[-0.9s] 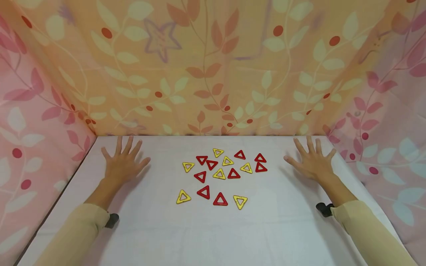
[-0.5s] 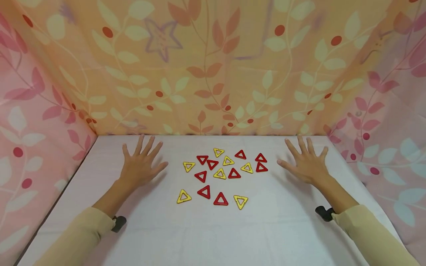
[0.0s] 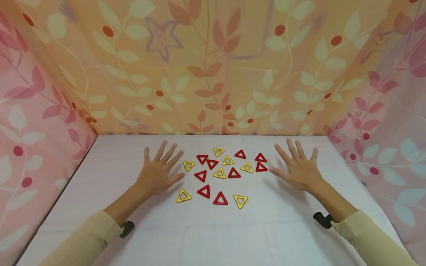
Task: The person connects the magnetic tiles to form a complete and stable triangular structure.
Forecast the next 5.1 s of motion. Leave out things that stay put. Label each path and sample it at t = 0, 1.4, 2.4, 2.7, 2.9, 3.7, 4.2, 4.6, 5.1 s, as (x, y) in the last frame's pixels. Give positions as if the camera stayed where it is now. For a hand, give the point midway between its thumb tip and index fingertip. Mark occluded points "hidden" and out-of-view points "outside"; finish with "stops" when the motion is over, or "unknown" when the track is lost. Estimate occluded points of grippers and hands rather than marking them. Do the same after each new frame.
left hand: (181, 164) (211, 184) (219, 197) (220, 196) (220, 196) (224, 195) stops
right hand: (273, 158) (248, 190) (243, 196) (240, 198) (240, 198) stops

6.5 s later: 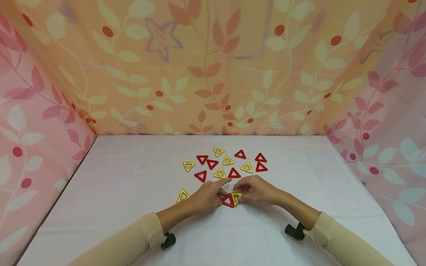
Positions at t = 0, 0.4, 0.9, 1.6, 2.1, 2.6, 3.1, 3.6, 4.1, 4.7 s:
red triangular magnetic tile: hidden hidden hidden (205, 194) (207, 193) (211, 194) (215, 194) (218, 194) (221, 194) (222, 195)
left hand: (228, 192) (227, 192) (226, 191) (202, 185) (206, 187) (211, 187) (215, 187) (218, 187) stops

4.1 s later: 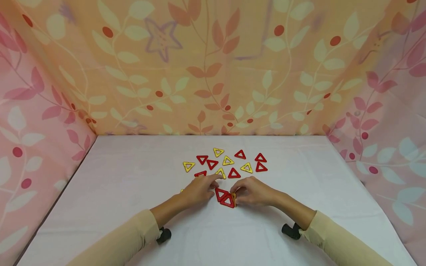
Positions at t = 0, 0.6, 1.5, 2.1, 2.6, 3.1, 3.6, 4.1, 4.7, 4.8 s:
left hand: (219, 187) (221, 187) (222, 185) (226, 188) (227, 191) (228, 193) (227, 191) (227, 191) stops

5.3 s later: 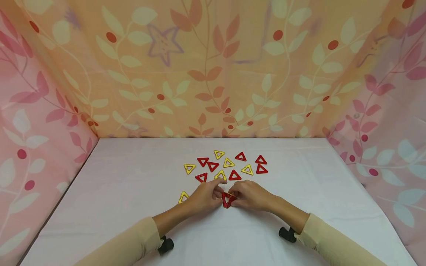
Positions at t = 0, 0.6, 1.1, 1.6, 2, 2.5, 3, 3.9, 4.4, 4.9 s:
yellow triangular magnetic tile: (183, 197) (183, 197) (183, 197) (185, 198) (192, 199) (203, 203) (213, 202) (218, 201) stops
left hand: (225, 193) (203, 184) (189, 191) (187, 193) (193, 195) (205, 197) (215, 197) (220, 197) stops

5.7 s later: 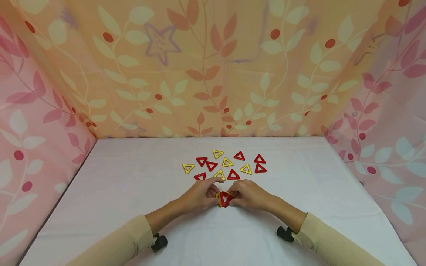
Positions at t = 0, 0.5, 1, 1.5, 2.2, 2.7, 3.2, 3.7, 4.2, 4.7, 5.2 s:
red triangular magnetic tile: (226, 201) (226, 201) (226, 201) (226, 201) (226, 202) (226, 209) (225, 218) (225, 221) stops
yellow triangular magnetic tile: (230, 197) (230, 197) (230, 197) (230, 196) (230, 196) (230, 202) (229, 211) (229, 214) stops
red triangular magnetic tile: (224, 197) (224, 197) (224, 197) (224, 197) (223, 197) (222, 203) (221, 212) (221, 215) stops
left hand: (221, 193) (223, 193) (224, 193) (225, 193) (223, 194) (222, 201) (221, 206) (221, 210) (215, 198) (203, 175) (204, 175)
right hand: (227, 202) (226, 202) (226, 202) (227, 202) (227, 201) (228, 206) (227, 214) (226, 218) (230, 203) (233, 177) (232, 180)

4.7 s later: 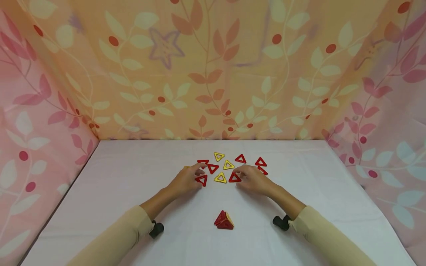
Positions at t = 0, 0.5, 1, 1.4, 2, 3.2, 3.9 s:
red triangular magnetic tile: (202, 180) (203, 181) (203, 184) (208, 189) (212, 191) (219, 193) (219, 193)
red triangular magnetic tile: (234, 178) (234, 178) (236, 185) (233, 190) (232, 192) (227, 193) (227, 192)
left hand: (204, 177) (205, 177) (205, 180) (210, 184) (214, 186) (221, 189) (221, 189)
right hand: (234, 179) (233, 182) (234, 186) (231, 190) (229, 193) stops

